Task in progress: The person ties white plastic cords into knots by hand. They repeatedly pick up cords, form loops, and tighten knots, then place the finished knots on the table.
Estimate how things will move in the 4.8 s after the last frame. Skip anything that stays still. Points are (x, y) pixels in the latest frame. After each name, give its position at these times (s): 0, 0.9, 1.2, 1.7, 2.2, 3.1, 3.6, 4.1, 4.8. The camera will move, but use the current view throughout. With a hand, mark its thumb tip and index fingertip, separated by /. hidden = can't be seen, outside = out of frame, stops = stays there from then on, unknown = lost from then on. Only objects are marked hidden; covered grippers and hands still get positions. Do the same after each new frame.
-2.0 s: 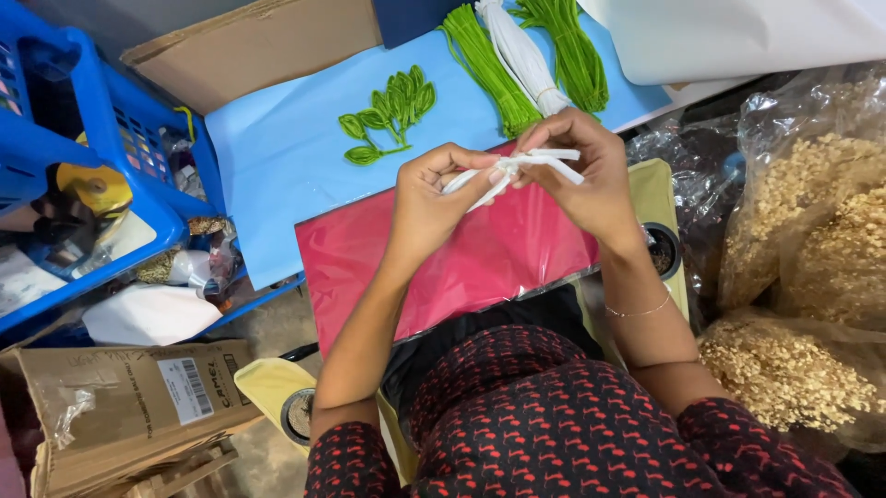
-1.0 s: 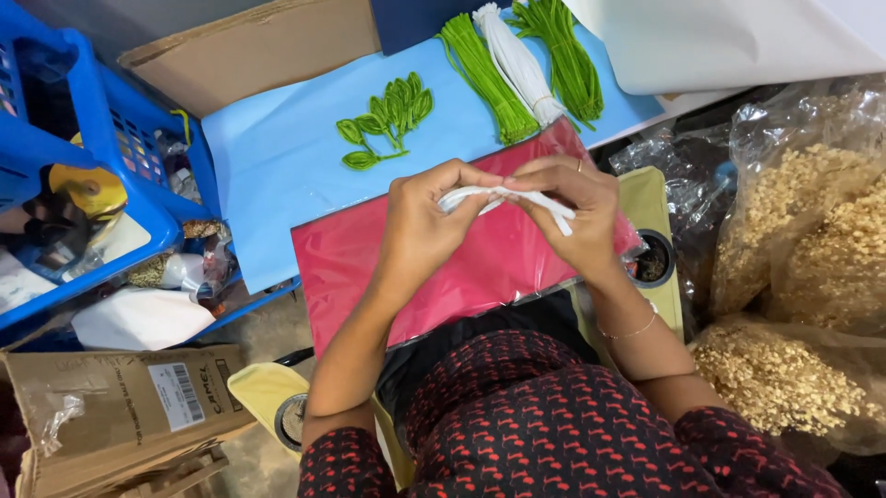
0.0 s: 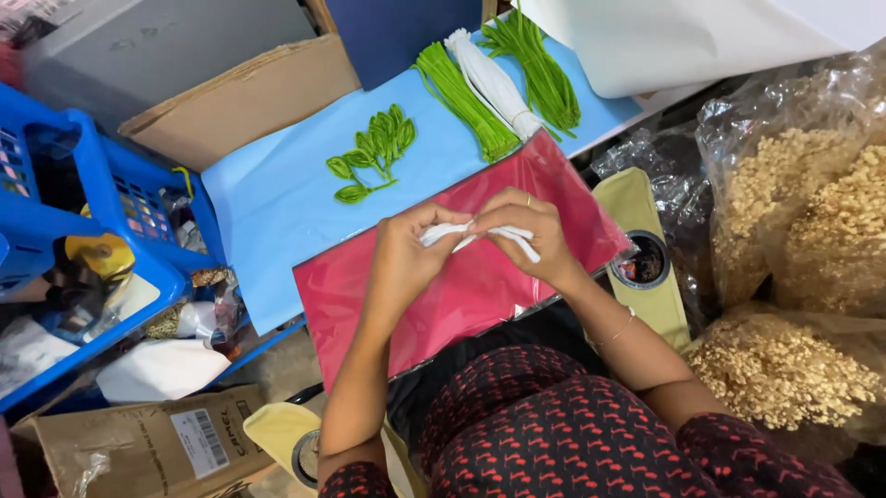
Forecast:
looped white pipe cleaner: (471, 230) (460, 228) (465, 219) (465, 205) (460, 193) (465, 203) (462, 203) (467, 197) (478, 215)
left hand: (466, 238)/(473, 220) (456, 231)/(453, 220) (460, 225)/(463, 209) (472, 223)/(466, 210) (453, 198)/(449, 185) (458, 211)/(456, 206) (456, 209)/(460, 200) (474, 205)/(471, 189) (475, 221)/(471, 205)
right hand: (478, 228)/(473, 231) (464, 228)/(465, 224) (467, 212)/(465, 208) (466, 196)/(475, 186) (466, 192)/(474, 172) (470, 195)/(474, 187) (462, 191)/(467, 191) (465, 188)/(475, 187) (483, 196)/(485, 180)

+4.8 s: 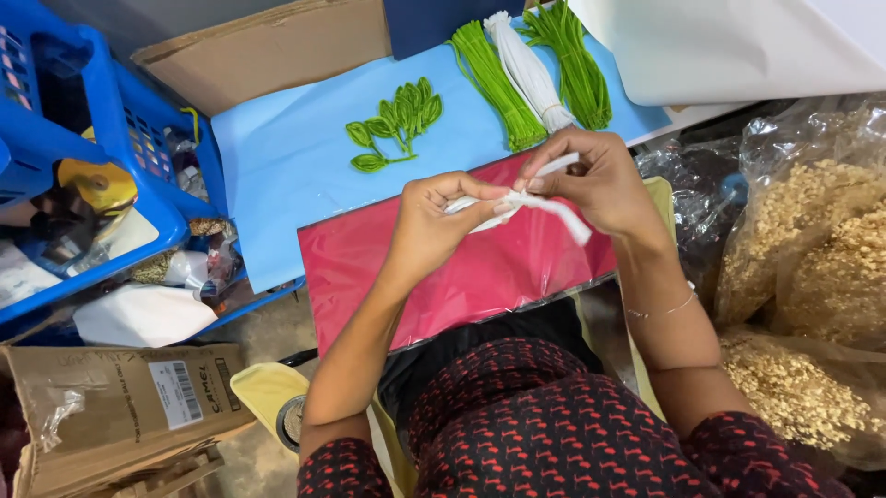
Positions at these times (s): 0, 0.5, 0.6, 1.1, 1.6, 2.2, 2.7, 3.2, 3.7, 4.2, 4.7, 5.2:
looped white pipe cleaner: (512, 201) (510, 200) (506, 194) (499, 182) (503, 180) (505, 179) (507, 183) (507, 187) (507, 180) (488, 177) (454, 125) (470, 153)
left hand: (509, 207)/(507, 189) (505, 202)/(506, 189) (504, 197)/(504, 185) (490, 186)/(490, 175) (493, 188)/(498, 177) (503, 184)/(507, 168) (522, 200)/(515, 174) (503, 200)/(501, 190) (502, 194)/(500, 185) (495, 172)/(490, 171) (460, 119)/(455, 120) (462, 159)/(461, 160)
right hand: (520, 182)/(524, 166) (510, 183)/(503, 176) (508, 178)/(497, 165) (532, 182)/(513, 143) (499, 192)/(506, 165) (506, 180)/(515, 169) (519, 174)/(528, 163) (512, 187)/(518, 179) (510, 181)/(515, 170) (504, 151)/(497, 149) (478, 131)/(450, 132) (472, 162)/(481, 148)

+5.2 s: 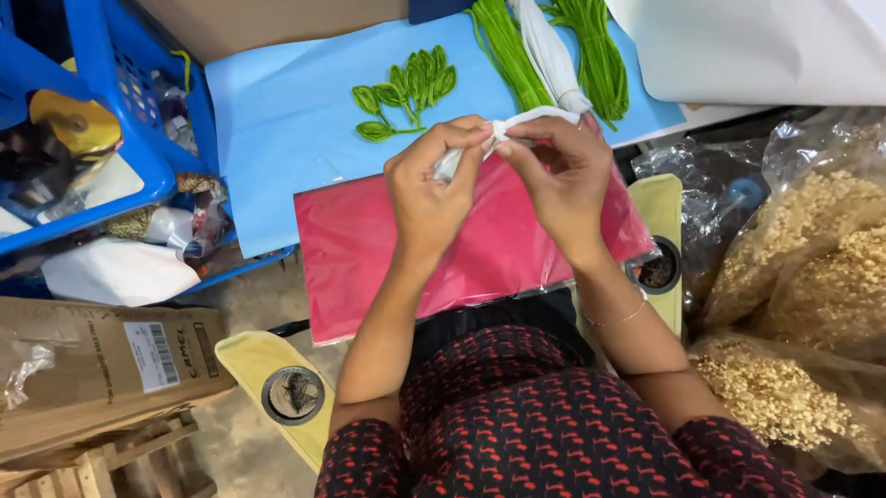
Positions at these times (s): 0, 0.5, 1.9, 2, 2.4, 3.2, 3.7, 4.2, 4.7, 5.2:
looped white pipe cleaner: (497, 131) (511, 156) (531, 177) (532, 173) (525, 172) (521, 189) (517, 239) (530, 162) (549, 127) (587, 82)
left hand: (489, 138)/(488, 138) (504, 161)/(498, 149) (530, 181)/(527, 162) (529, 178)/(524, 161) (528, 179)/(524, 161) (517, 190)/(514, 176) (514, 240)/(525, 204) (537, 193)/(507, 161) (542, 135)/(544, 136) (575, 76)/(585, 66)
right hand: (496, 142)/(508, 128) (513, 158)/(523, 146) (530, 180)/(540, 169) (533, 180)/(541, 171) (524, 175)/(534, 163) (523, 190)/(532, 159) (532, 226)/(524, 228) (539, 164)/(541, 159) (549, 138)/(546, 134) (579, 94)/(583, 96)

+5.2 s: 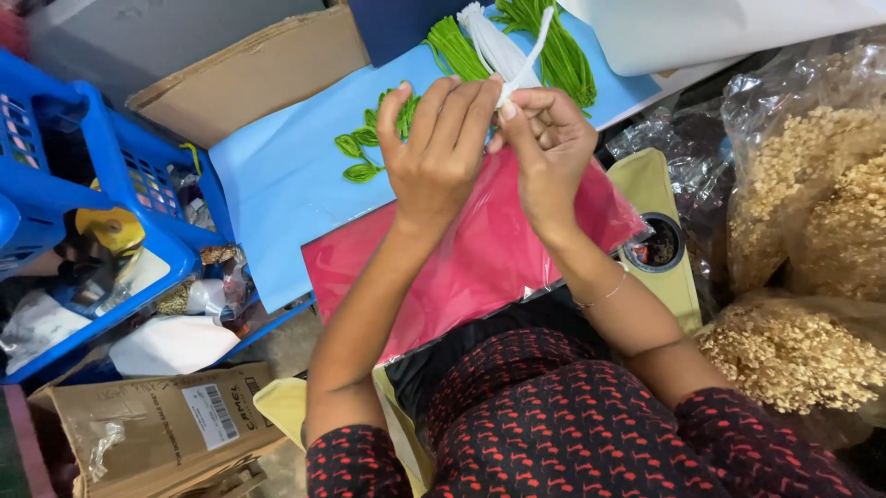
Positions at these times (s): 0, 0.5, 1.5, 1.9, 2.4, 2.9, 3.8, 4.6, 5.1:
looped white pipe cleaner: (504, 94) (476, 89) (476, 128) (470, 130) (469, 130) (497, 203) (474, 161) (459, 151) (469, 163)
left hand: (485, 94)/(494, 82) (463, 98)/(469, 79) (469, 135)/(469, 126) (461, 137)/(461, 129) (457, 137)/(461, 129) (490, 206)/(485, 183) (476, 176)/(467, 158) (461, 164)/(452, 148) (469, 169)/(460, 164)
right hand: (504, 105)/(509, 105) (477, 98)/(480, 94) (479, 133)/(482, 124) (477, 129)/(476, 123) (475, 128)/(482, 125) (504, 199)/(499, 183) (482, 159)/(485, 152) (468, 150)/(470, 142) (474, 154)/(472, 156)

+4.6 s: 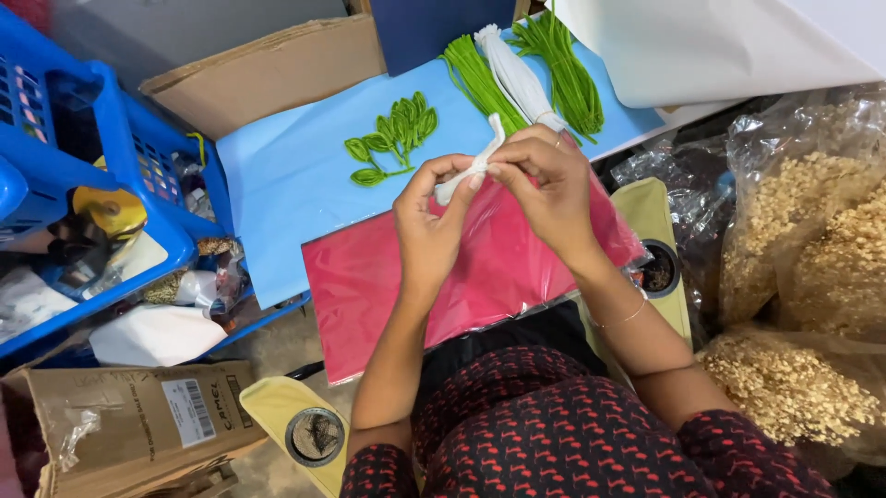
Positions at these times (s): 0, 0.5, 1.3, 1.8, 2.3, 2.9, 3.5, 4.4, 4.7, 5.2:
looped white pipe cleaner: (478, 166) (487, 178) (490, 197) (522, 308) (497, 197) (498, 207) (485, 178) (492, 173) (496, 178) (517, 207)
left hand: (479, 178)/(471, 162) (486, 184)/(478, 178) (504, 201)/(497, 188) (541, 316)/(535, 302) (495, 198)/(488, 175) (490, 206)/(492, 195) (472, 194)/(479, 165) (493, 183)/(482, 163) (488, 190)/(484, 170) (505, 218)/(502, 200)
right hand: (486, 166)/(489, 158) (492, 170)/(491, 171) (506, 193)/(507, 190) (544, 309)/(546, 306) (510, 186)/(512, 178) (501, 221)/(504, 208) (487, 186)/(489, 178) (504, 164)/(503, 162) (503, 177)/(506, 172) (515, 208)/(513, 188)

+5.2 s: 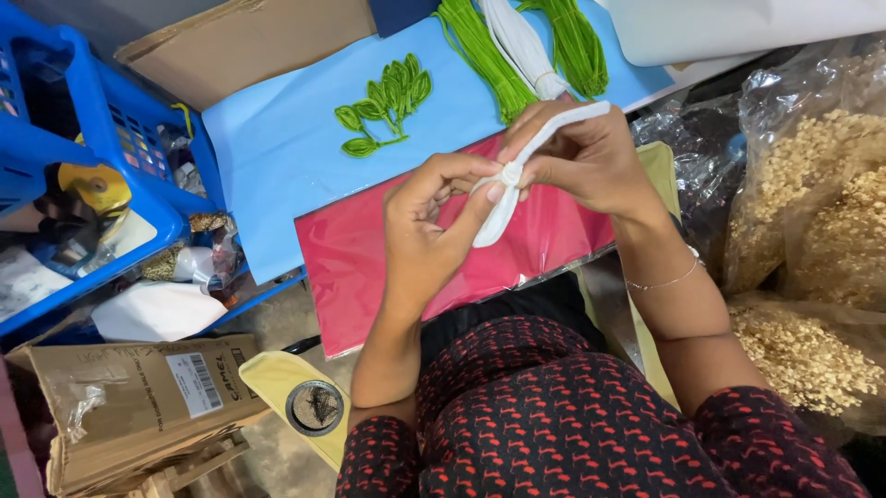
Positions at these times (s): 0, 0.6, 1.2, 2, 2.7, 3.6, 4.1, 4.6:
looped white pipe cleaner: (511, 174) (519, 229) (481, 154) (513, 188) (523, 212) (510, 167) (510, 176) (519, 216)
left hand: (498, 186)/(495, 166) (511, 225)/(511, 188) (482, 154)/(464, 127) (493, 187)/(503, 180) (503, 218)/(517, 200) (500, 178)/(496, 165) (507, 187)/(499, 175) (501, 217)/(506, 201)
right hand: (510, 175)/(508, 153) (525, 214)/(518, 215) (507, 174)/(504, 148) (525, 195)/(540, 181) (541, 194)/(552, 193) (511, 175)/(522, 164) (519, 169)/(524, 166) (535, 197)/(550, 202)

